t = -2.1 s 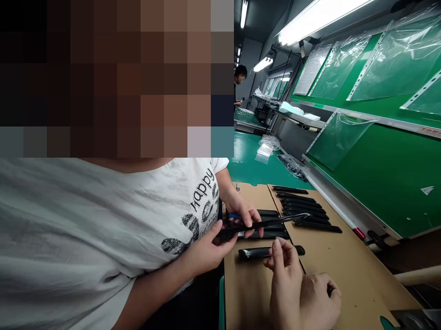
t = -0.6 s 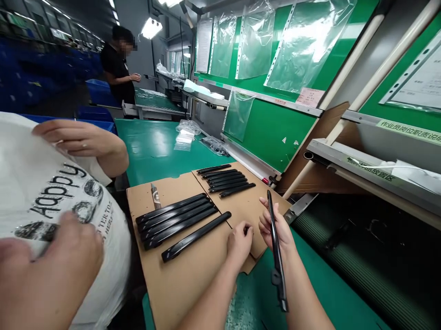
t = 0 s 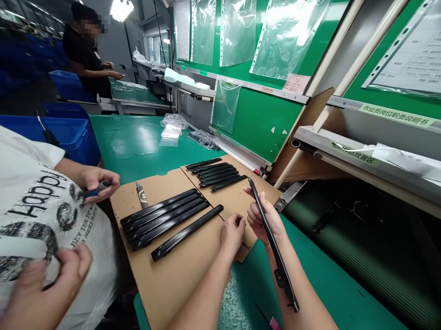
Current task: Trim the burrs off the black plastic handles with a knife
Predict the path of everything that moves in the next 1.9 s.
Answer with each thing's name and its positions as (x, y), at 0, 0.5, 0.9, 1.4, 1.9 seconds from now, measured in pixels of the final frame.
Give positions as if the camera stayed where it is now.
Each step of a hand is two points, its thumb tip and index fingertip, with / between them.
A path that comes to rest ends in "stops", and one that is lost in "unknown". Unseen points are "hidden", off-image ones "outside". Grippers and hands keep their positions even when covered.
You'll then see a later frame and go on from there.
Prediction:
black plastic handle: (273, 244) (274, 242) (272, 242) (268, 241) (247, 213)
left hand: (243, 220)/(245, 223) (243, 219)/(245, 224) (243, 220)/(245, 224) (239, 216)/(240, 217) (222, 206)/(224, 209)
right hand: (260, 191)/(246, 189) (261, 192)/(246, 188) (259, 192)/(244, 189) (259, 193)/(248, 196) (255, 195)/(253, 201)

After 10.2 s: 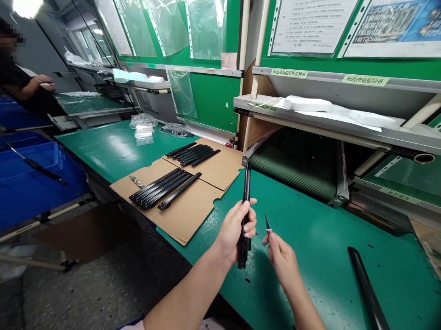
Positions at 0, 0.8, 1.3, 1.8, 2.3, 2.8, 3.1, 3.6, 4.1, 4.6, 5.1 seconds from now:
black plastic handle: (245, 214) (264, 221) (283, 232) (300, 245) (275, 228) (270, 219) (262, 214) (252, 217) (259, 226) (265, 236) (270, 235)
pink craft knife: (270, 236) (292, 277) (298, 292) (311, 306) (308, 304) (326, 320) (311, 320) (313, 310) (314, 298) (308, 304) (314, 324)
left hand: (251, 202)/(256, 200) (264, 206)/(279, 207) (285, 219)/(300, 223) (300, 235)/(319, 241) (274, 213)/(293, 217) (275, 220)/(282, 215) (267, 228)/(277, 216) (259, 216)/(264, 213) (260, 211)/(269, 225) (267, 217)/(271, 241) (272, 215)/(275, 242)
right hand: (271, 235)/(263, 244) (289, 278)/(277, 275) (284, 288)/(281, 281) (291, 306)/(279, 302) (294, 294)/(293, 305) (296, 294)/(292, 276) (289, 293)/(279, 284) (286, 291)/(285, 265) (300, 285)/(288, 271) (283, 294)/(285, 287) (289, 297)/(295, 323)

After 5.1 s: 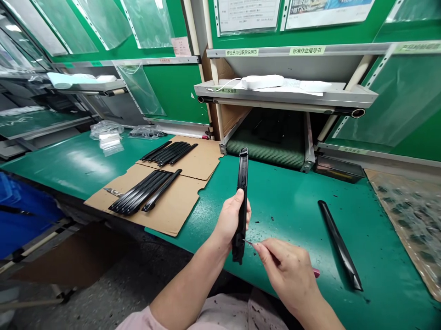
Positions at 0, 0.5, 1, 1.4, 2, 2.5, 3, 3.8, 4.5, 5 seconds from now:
black plastic handle: (241, 204) (241, 207) (241, 207) (241, 206) (236, 202) (239, 210) (233, 209) (247, 204) (249, 205) (251, 207)
pink craft knife: (279, 258) (277, 253) (279, 250) (281, 252) (270, 260) (276, 253) (271, 262) (292, 225) (301, 214) (304, 224)
left hand: (240, 188)/(247, 209) (242, 188)/(247, 204) (242, 188)/(248, 203) (241, 188)/(247, 203) (237, 187)/(244, 191) (251, 193)/(248, 198) (239, 188)/(241, 196) (244, 200)/(247, 196) (247, 203)/(249, 197) (249, 203)/(255, 201)
right hand: (260, 246)/(268, 264) (240, 267)/(258, 256) (242, 263)/(262, 260) (243, 260)/(263, 262) (252, 249)/(264, 271) (241, 267)/(260, 263) (238, 269)/(257, 271) (283, 219)/(276, 202) (298, 206)/(289, 193) (274, 216)/(279, 221)

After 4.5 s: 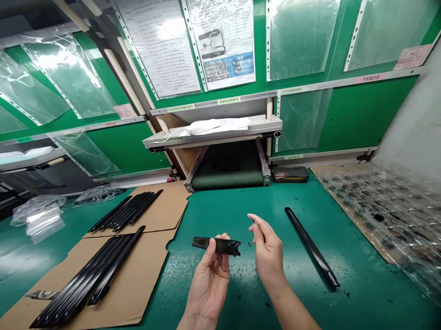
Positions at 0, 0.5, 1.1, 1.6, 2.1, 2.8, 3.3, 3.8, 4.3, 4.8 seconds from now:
black plastic handle: (218, 245) (220, 246) (223, 246) (219, 243) (205, 244) (213, 251) (197, 244) (178, 286) (171, 261) (213, 256)
pink craft knife: (262, 237) (262, 248) (259, 253) (259, 242) (253, 278) (246, 284) (252, 254) (254, 257) (278, 242) (246, 280)
left hand: (215, 244)/(217, 236) (218, 242)/(222, 238) (220, 242)/(221, 239) (216, 240)/(218, 235) (200, 225)/(214, 229) (208, 226)/(216, 244) (208, 239)/(210, 252) (206, 257)/(206, 258) (200, 251)/(201, 253) (211, 227)/(221, 241)
right hand: (256, 230)/(248, 219) (231, 252)/(244, 253) (232, 265)/(249, 268) (247, 235)/(246, 235) (247, 272)/(237, 268) (231, 284)/(235, 284) (231, 252)/(237, 262) (238, 250)/(238, 252) (261, 237)/(264, 230) (220, 296)/(230, 291)

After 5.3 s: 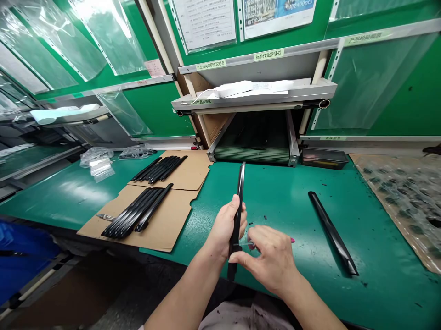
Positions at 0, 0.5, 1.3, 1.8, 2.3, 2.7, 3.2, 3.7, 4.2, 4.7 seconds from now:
black plastic handle: (237, 220) (234, 216) (239, 227) (247, 221) (246, 230) (247, 234) (253, 239) (236, 223) (237, 219) (245, 229)
pink craft knife: (267, 242) (267, 246) (274, 224) (286, 198) (292, 206) (287, 227) (302, 192) (277, 231) (277, 239) (282, 228)
left hand: (241, 194)/(244, 209) (234, 190)/(241, 206) (237, 196)/(243, 217) (248, 205)/(249, 224) (247, 207)/(253, 231) (251, 210)/(251, 231) (260, 227)/(258, 248) (244, 228)/(241, 234) (250, 226)/(239, 233) (251, 232)/(238, 237)
right hand: (230, 254)/(252, 252) (256, 245)/(253, 236) (259, 221)/(257, 214) (271, 192)/(271, 185) (285, 199)/(276, 203) (255, 229)/(272, 232) (283, 184)/(282, 188) (253, 246)/(263, 233) (250, 260)/(275, 255) (257, 233)/(270, 237)

